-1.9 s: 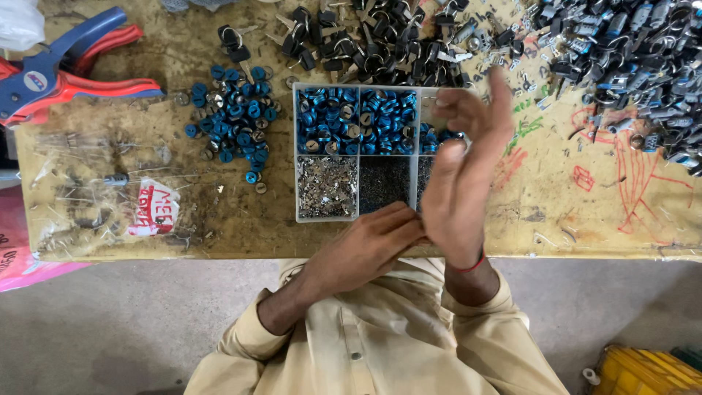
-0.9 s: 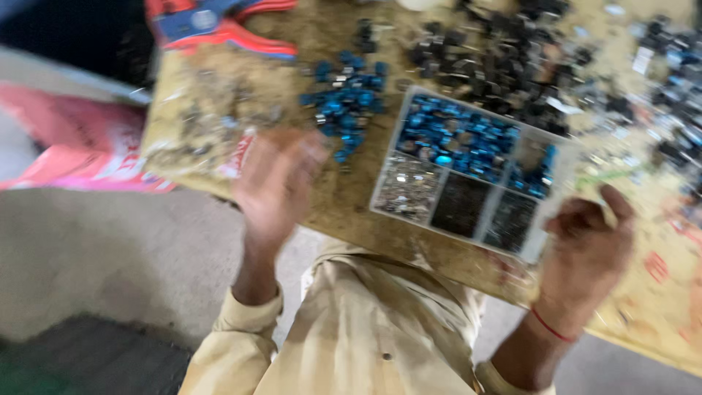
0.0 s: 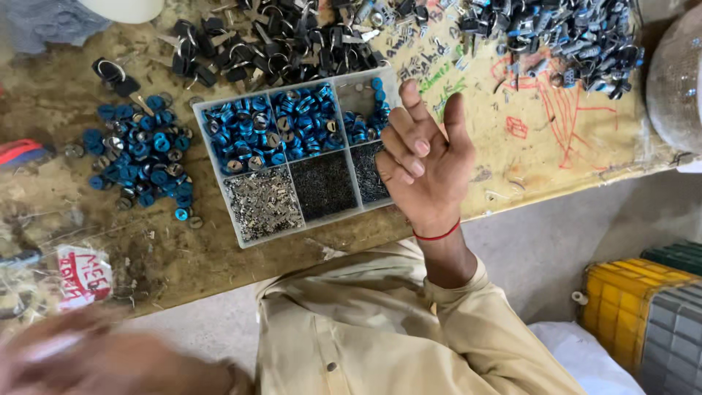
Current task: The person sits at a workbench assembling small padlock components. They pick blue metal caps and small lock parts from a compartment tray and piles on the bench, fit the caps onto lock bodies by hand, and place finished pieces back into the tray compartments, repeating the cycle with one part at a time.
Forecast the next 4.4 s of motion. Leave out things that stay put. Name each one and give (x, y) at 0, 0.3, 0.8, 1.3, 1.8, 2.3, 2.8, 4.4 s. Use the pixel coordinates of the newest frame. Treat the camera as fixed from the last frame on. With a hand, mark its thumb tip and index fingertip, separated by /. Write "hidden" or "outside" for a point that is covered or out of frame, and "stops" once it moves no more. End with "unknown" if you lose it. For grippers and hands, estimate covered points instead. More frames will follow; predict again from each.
black-headed keys on a ring: hidden hidden outside (467, 107) (431, 146) hidden hidden hidden
left hand: (67, 314)/(39, 333) (319, 171)/(299, 145) (327, 172)/(323, 156) (385, 183)/(380, 143) (419, 188)/(382, 134) (321, 164)/(308, 138) (324, 164)/(324, 150) (330, 164)/(333, 155)
right hand: (459, 97)/(413, 102) (489, 77)/(486, 61) outside (481, 87)/(481, 87) (445, 136)/(447, 129) (391, 50)/(390, 39) outside outside

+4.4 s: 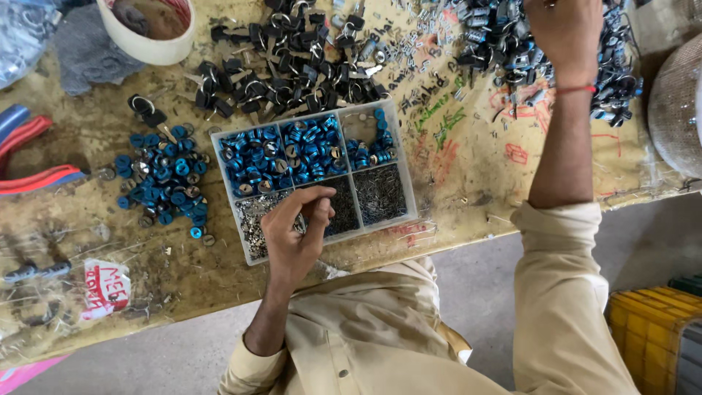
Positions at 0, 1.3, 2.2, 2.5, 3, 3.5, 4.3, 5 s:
small metal lock cylinder: hidden (396, 228) (360, 277) (347, 275) (298, 290) (255, 301) (261, 285) (255, 301)
black-headed keys on a ring: hidden (416, 219) (497, 243) hidden hidden hidden hidden hidden
blue metal cap: hidden (406, 224) (364, 276) (352, 273) (302, 287) (259, 298) (266, 282) (259, 298)
left hand: (326, 200)/(329, 192) (401, 238)/(400, 214) (352, 276)/(363, 262) (339, 279)/(349, 261) (298, 296)/(304, 275) (259, 302)/(259, 284) (262, 288)/(262, 271) (247, 307)/(261, 283)
right hand: outside/(541, 2) (423, 231)/(435, 210) (462, 240)/(459, 235) (394, 279)/(375, 270) (357, 288)/(314, 287) (316, 291)/(263, 295) (307, 284)/(275, 279) (295, 297)/(272, 291)

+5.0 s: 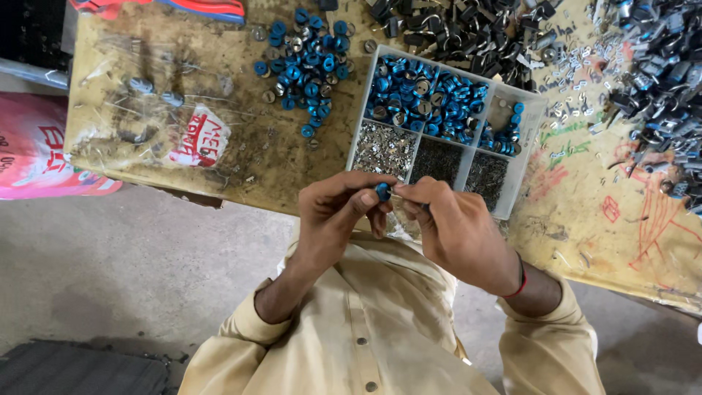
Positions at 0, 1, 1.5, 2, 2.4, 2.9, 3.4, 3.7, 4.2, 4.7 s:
small metal lock cylinder: (377, 193) (364, 164) (332, 156) (319, 156) (314, 139) (307, 118) (384, 151) (417, 186) (425, 186) (421, 182)
black-headed keys on a ring: hidden hidden (373, 153) hidden hidden hidden (558, 148) (597, 164) stops
blue metal cap: (383, 192) (369, 162) (338, 154) (322, 153) (302, 112) hidden hidden hidden hidden hidden
left hand: (372, 193)/(388, 181) (363, 167)/(370, 148) (325, 157)/(340, 142) (318, 156)/(325, 139) (293, 120)/(296, 108) (289, 121)/(313, 112) (371, 148)/(384, 151) (405, 180)/(413, 182) (417, 180)/(424, 183) (413, 175)/(420, 180)
right hand: (413, 207)/(409, 189) (377, 179)/(385, 166) (366, 158)/(364, 141) (355, 164)/(341, 154) (313, 139)/(315, 124) (355, 59)/(336, 34) (549, 141)/(550, 128) (476, 102)/(490, 91) (508, 86)/(514, 84) (517, 106)/(519, 100)

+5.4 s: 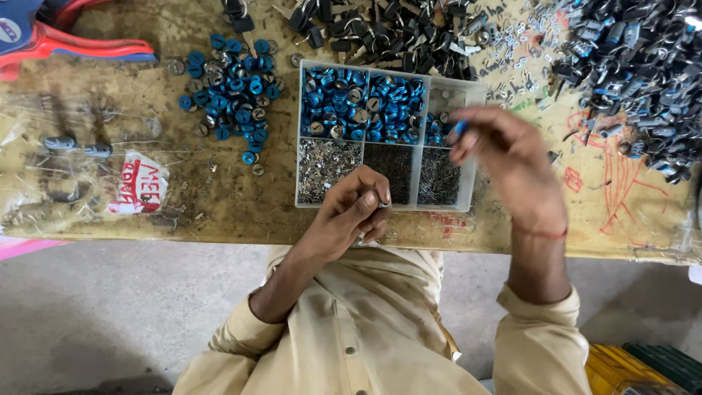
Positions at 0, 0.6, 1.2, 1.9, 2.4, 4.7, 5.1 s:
small metal lock cylinder: (383, 203) (395, 223) (378, 217) (406, 229) (414, 237) hidden hidden
black-headed keys on a ring: (552, 157) (552, 157) (552, 157) (538, 179) (562, 205) hidden hidden
blue metal cap: (460, 128) (405, 218) (383, 216) (410, 229) (419, 237) hidden hidden
left hand: (371, 194)/(380, 199) (384, 219)/(394, 221) (379, 214)/(387, 208) (395, 225)/(409, 223) (405, 231)/(418, 231) (368, 198)/(384, 187) (366, 195)/(382, 183)
right hand: (466, 141)/(457, 120) (415, 213)/(408, 207) (392, 221)/(415, 196) (540, 190)/(543, 168) (553, 193)/(557, 194) unknown

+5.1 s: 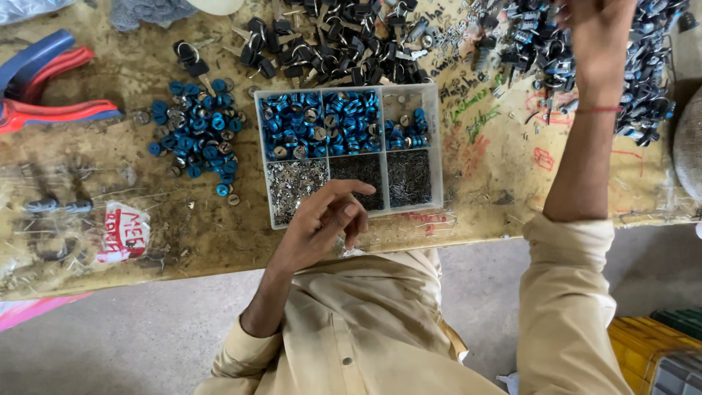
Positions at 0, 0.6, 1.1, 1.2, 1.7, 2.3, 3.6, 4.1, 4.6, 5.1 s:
small metal lock cylinder: hidden (492, 31) (391, 220) (387, 225) (389, 221) (368, 222) hidden hidden (167, 192) (219, 186)
black-headed keys on a ring: hidden (512, 40) (411, 212) hidden hidden hidden hidden hidden (215, 139) (481, 121)
blue metal cap: hidden hidden (396, 218) (390, 223) (395, 220) (373, 220) (204, 193) hidden hidden hidden
left hand: (354, 205)/(368, 191) (356, 207)/(371, 196) (377, 209)/(389, 200) (382, 215)/(392, 214) (389, 226)/(397, 221) (367, 225)/(378, 212) (202, 201)/(197, 189) (218, 208)/(209, 193) (151, 200)/(168, 182) (199, 188)/(219, 180)
right hand: (571, 2)/(555, 0) (505, 43)/(509, 30) (418, 218)/(407, 188) (403, 232)/(396, 208) (427, 234)/(410, 215) (420, 240)/(396, 221) (246, 213)/(211, 182) (269, 227)/(233, 186) (197, 142)/(204, 132) (459, 114)/(457, 92)

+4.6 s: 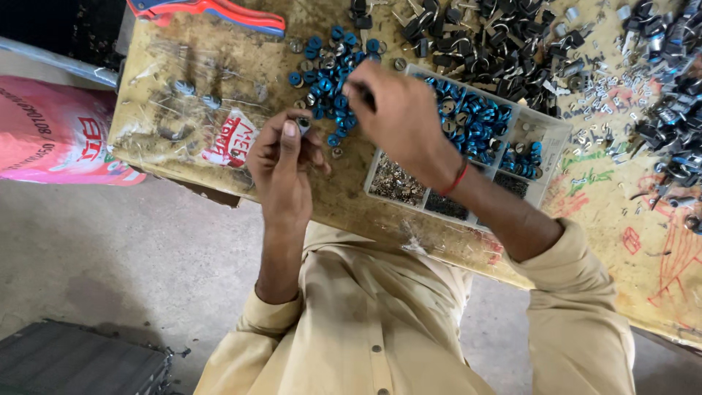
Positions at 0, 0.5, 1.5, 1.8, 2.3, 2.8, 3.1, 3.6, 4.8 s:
small metal lock cylinder: (303, 124) (355, 137) (452, 221) (450, 217) (453, 208) (450, 214) (454, 219) (450, 210) (444, 202)
black-headed keys on a ring: (363, 95) (602, 179) stops
left hand: (290, 125)/(306, 116) (340, 132)/(354, 132) (442, 210)/(452, 207) (443, 207)/(453, 208) (441, 204)/(443, 189) (439, 209)/(439, 186) (444, 209)/(447, 190) (439, 202)/(441, 184) (436, 194)/(445, 186)
right hand: (344, 91)/(354, 86) (582, 165)/(591, 144) (462, 221)/(472, 208) (460, 221)/(469, 211) (461, 216)/(471, 204) (461, 221)/(466, 200) (464, 223)/(466, 205) (457, 219)/(467, 199) (456, 202)/(452, 198)

